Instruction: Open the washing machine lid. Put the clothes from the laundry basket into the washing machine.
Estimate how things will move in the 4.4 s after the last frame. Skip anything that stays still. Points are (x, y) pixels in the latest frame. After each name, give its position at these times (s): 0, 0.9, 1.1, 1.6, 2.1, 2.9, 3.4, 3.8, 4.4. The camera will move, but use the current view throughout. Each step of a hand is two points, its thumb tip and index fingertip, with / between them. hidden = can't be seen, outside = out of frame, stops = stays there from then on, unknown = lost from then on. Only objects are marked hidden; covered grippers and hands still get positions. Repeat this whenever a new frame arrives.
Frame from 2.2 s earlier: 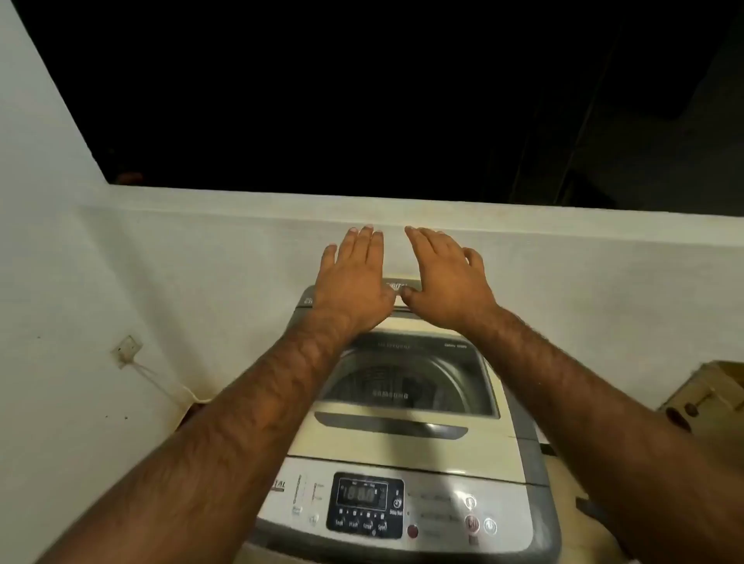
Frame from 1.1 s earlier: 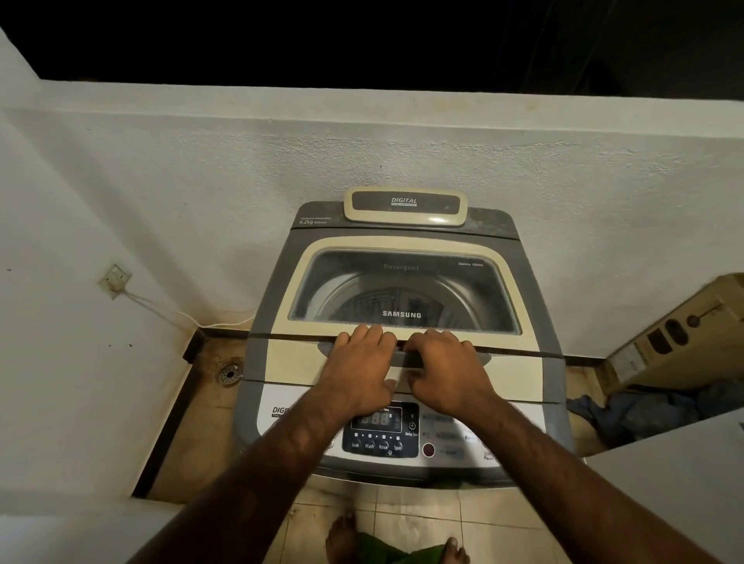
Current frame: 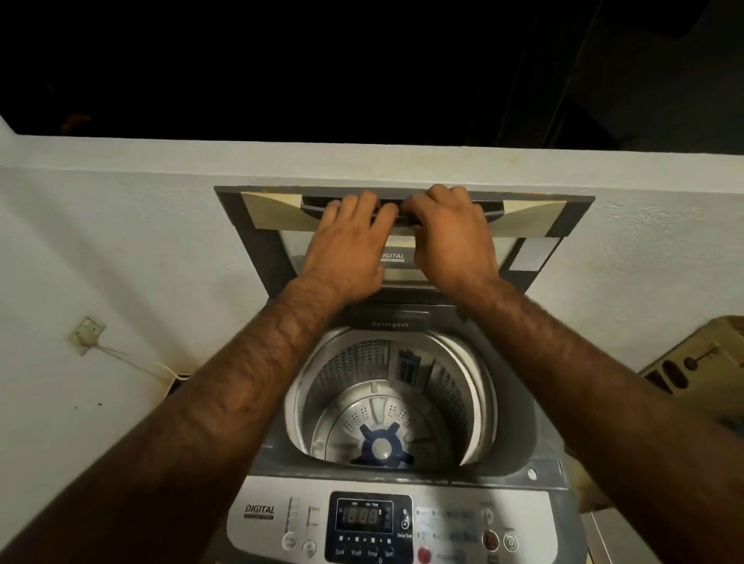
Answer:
left hand: (378, 261)/(389, 206) (385, 247)/(387, 171) (390, 256)/(392, 178) (585, 393)/(618, 311) outside outside outside outside outside
right hand: (423, 232)/(408, 202) (409, 256)/(410, 175) (403, 262)/(411, 183) (603, 405)/(631, 329) outside outside outside unknown

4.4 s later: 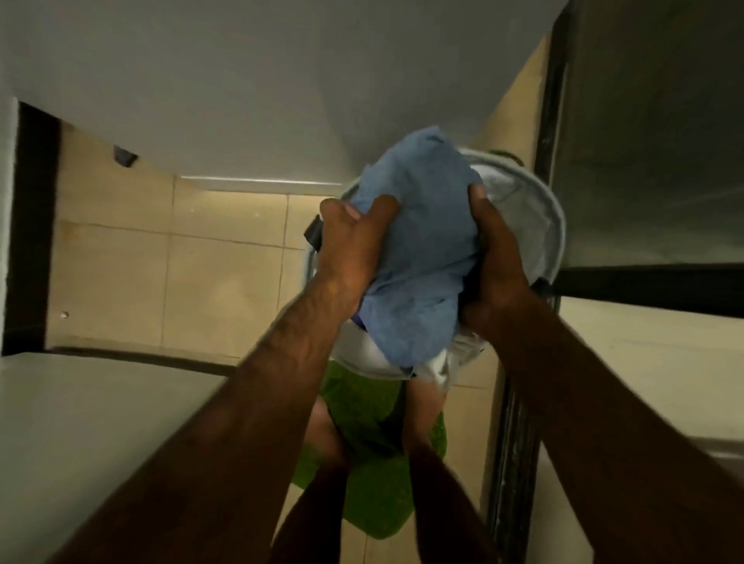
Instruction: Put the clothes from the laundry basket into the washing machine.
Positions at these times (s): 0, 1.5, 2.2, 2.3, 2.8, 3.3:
light blue clothes bundle: (416, 250) hidden hidden hidden outside hidden

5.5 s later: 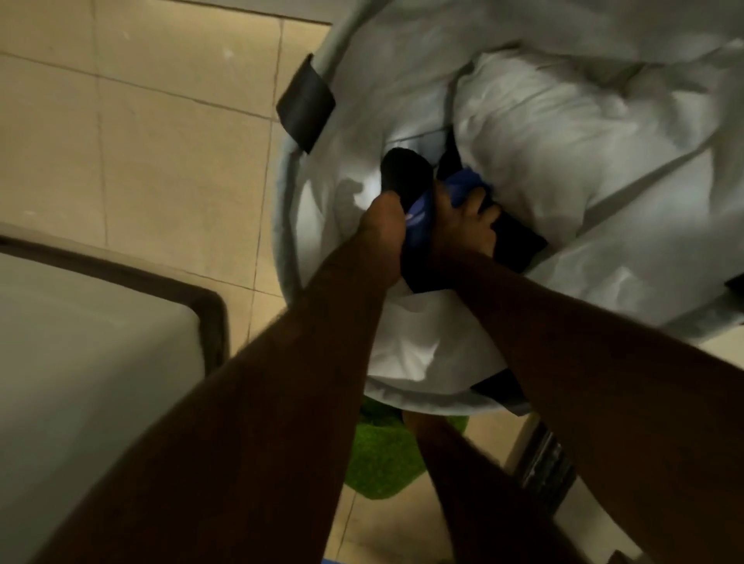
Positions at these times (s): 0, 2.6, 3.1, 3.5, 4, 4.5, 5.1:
royal blue and navy garment: (439, 223) outside outside outside stops

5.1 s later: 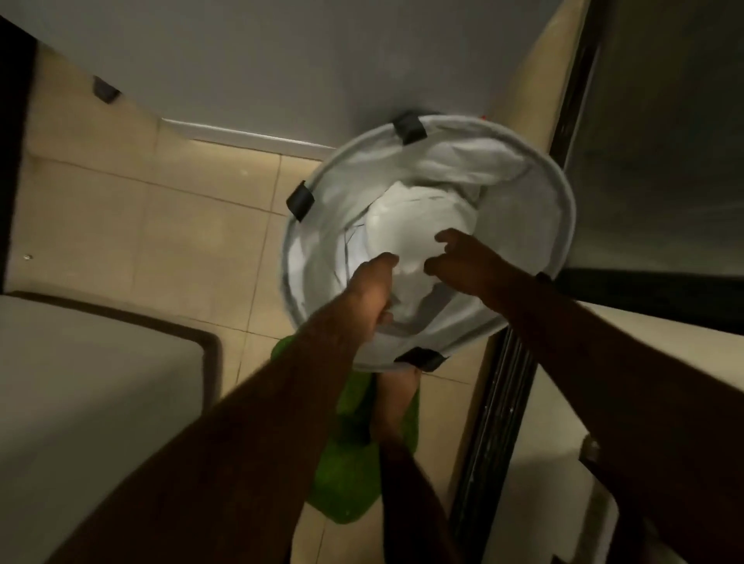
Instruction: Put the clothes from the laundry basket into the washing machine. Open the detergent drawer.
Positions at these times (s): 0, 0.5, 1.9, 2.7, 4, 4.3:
white garment: (416, 233) (407, 238) hidden hidden outside outside
left hand: (397, 255)/(398, 270) (383, 231)/(370, 245) unknown
right hand: (422, 266)/(435, 238) (397, 246)/(439, 203) unknown

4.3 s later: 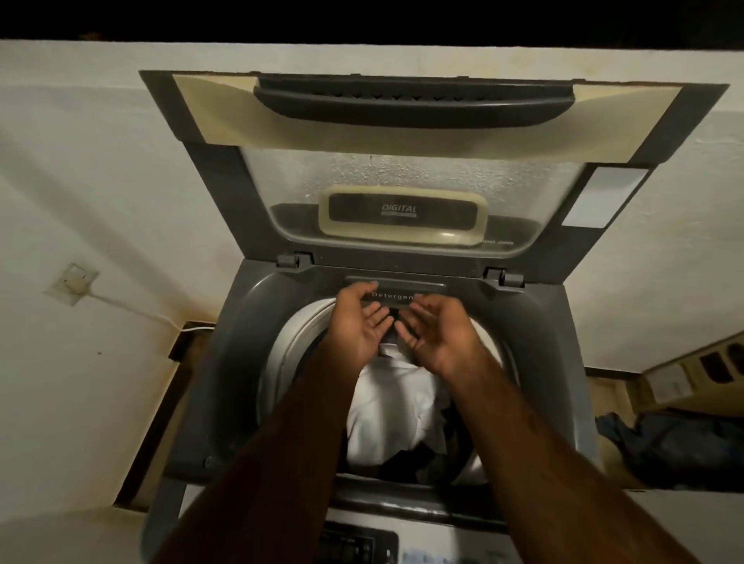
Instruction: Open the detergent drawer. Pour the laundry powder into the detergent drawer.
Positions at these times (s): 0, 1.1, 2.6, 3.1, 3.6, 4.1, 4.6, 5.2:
grey detergent drawer: (395, 292) (393, 307) hidden hidden hidden hidden hidden hidden
left hand: (378, 286)/(384, 287) (374, 306)/(384, 314) unknown
right hand: (414, 303)/(408, 298) (408, 317)/(397, 323) unknown

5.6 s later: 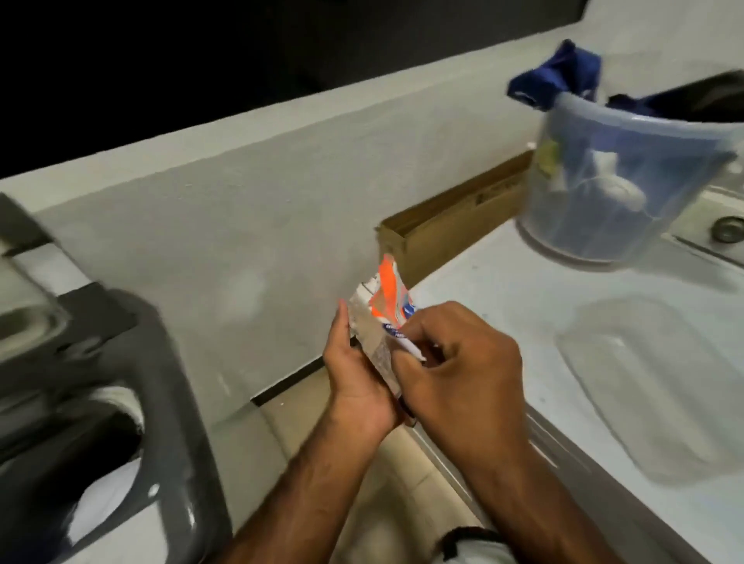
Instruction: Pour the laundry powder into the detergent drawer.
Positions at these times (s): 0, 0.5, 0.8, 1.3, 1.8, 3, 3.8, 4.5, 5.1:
orange and white laundry powder packet: (386, 326) outside outside outside outside outside outside outside outside
small plastic spoon: hidden (125, 498) (27, 539) outside outside outside outside outside outside
left hand: (355, 299)/(413, 301) (39, 449)/(84, 423) outside outside outside outside outside outside outside
right hand: (394, 350)/(397, 349) (97, 438)/(84, 424) outside outside outside (1, 415)/outside outside outside outside

